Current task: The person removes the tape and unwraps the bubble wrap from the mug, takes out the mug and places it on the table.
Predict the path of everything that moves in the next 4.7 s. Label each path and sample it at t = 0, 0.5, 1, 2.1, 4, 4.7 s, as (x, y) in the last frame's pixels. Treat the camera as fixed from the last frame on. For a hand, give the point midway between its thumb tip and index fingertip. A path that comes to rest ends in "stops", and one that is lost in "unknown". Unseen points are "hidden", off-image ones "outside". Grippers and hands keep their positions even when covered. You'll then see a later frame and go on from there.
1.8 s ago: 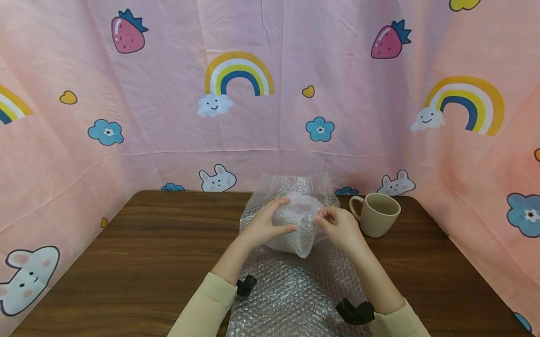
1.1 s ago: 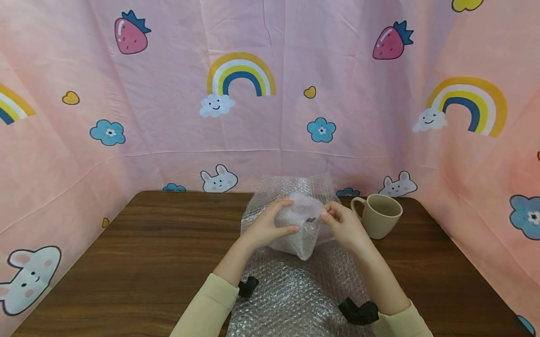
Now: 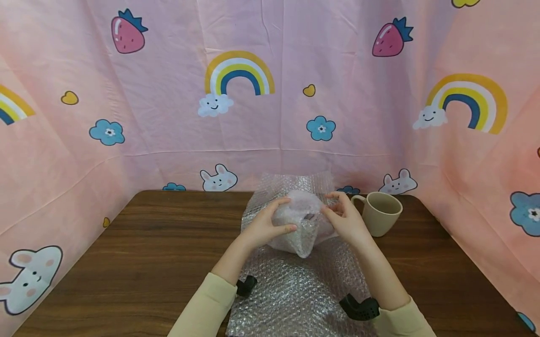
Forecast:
clear bubble wrap sheet: (297, 228) (296, 225) (292, 225) (287, 223) (294, 222) (294, 223)
left hand: (285, 212) (279, 207) (261, 197) (243, 203) (281, 207) (279, 210)
right hand: (314, 202) (312, 208) (307, 211) stops

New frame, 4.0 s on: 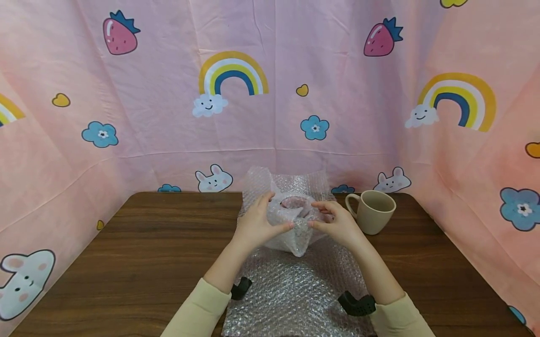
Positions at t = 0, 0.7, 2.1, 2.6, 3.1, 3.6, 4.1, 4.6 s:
clear bubble wrap sheet: (289, 221) (289, 222) (284, 227) stops
left hand: (275, 207) (274, 209) (257, 241) (252, 249) (248, 259) (239, 259) (253, 239) (255, 227)

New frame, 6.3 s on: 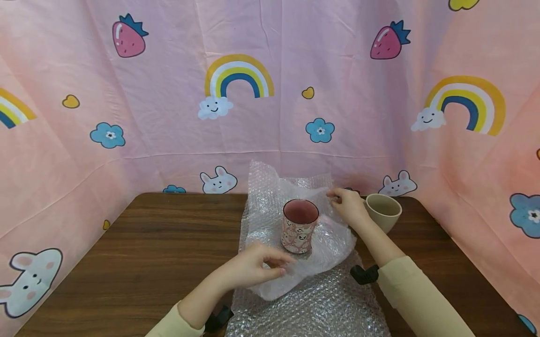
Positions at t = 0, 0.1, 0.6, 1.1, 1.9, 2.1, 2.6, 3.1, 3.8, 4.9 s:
clear bubble wrap sheet: (291, 245) (292, 247) (293, 254) (296, 256) (299, 258) stops
left hand: (283, 268) (284, 271) (288, 290) (287, 291) (265, 266) (263, 266) (262, 271) (262, 276) (263, 276) unknown
right hand: (320, 198) (319, 199) (321, 200) (331, 212) (336, 247) (334, 254) (333, 268) (332, 272) (331, 272) (330, 276)

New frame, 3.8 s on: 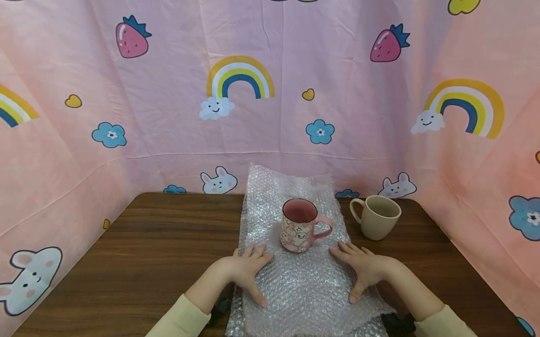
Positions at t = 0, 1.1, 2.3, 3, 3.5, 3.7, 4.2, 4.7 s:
right hand: (330, 273) (329, 277) (327, 223) (316, 204) (315, 209) (315, 211) (313, 218) (313, 219)

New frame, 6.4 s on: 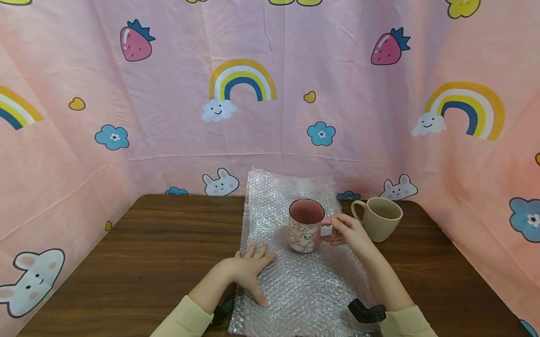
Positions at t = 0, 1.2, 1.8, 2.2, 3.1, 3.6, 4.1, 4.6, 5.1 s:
pink patterned mug: (305, 226) (327, 219) (345, 221) (352, 228) (380, 234) (399, 240) (407, 245) (407, 248) (405, 250)
right hand: (320, 222) (348, 215) (366, 217) (377, 221) (407, 227) (423, 234) (433, 241) (432, 244) (429, 244)

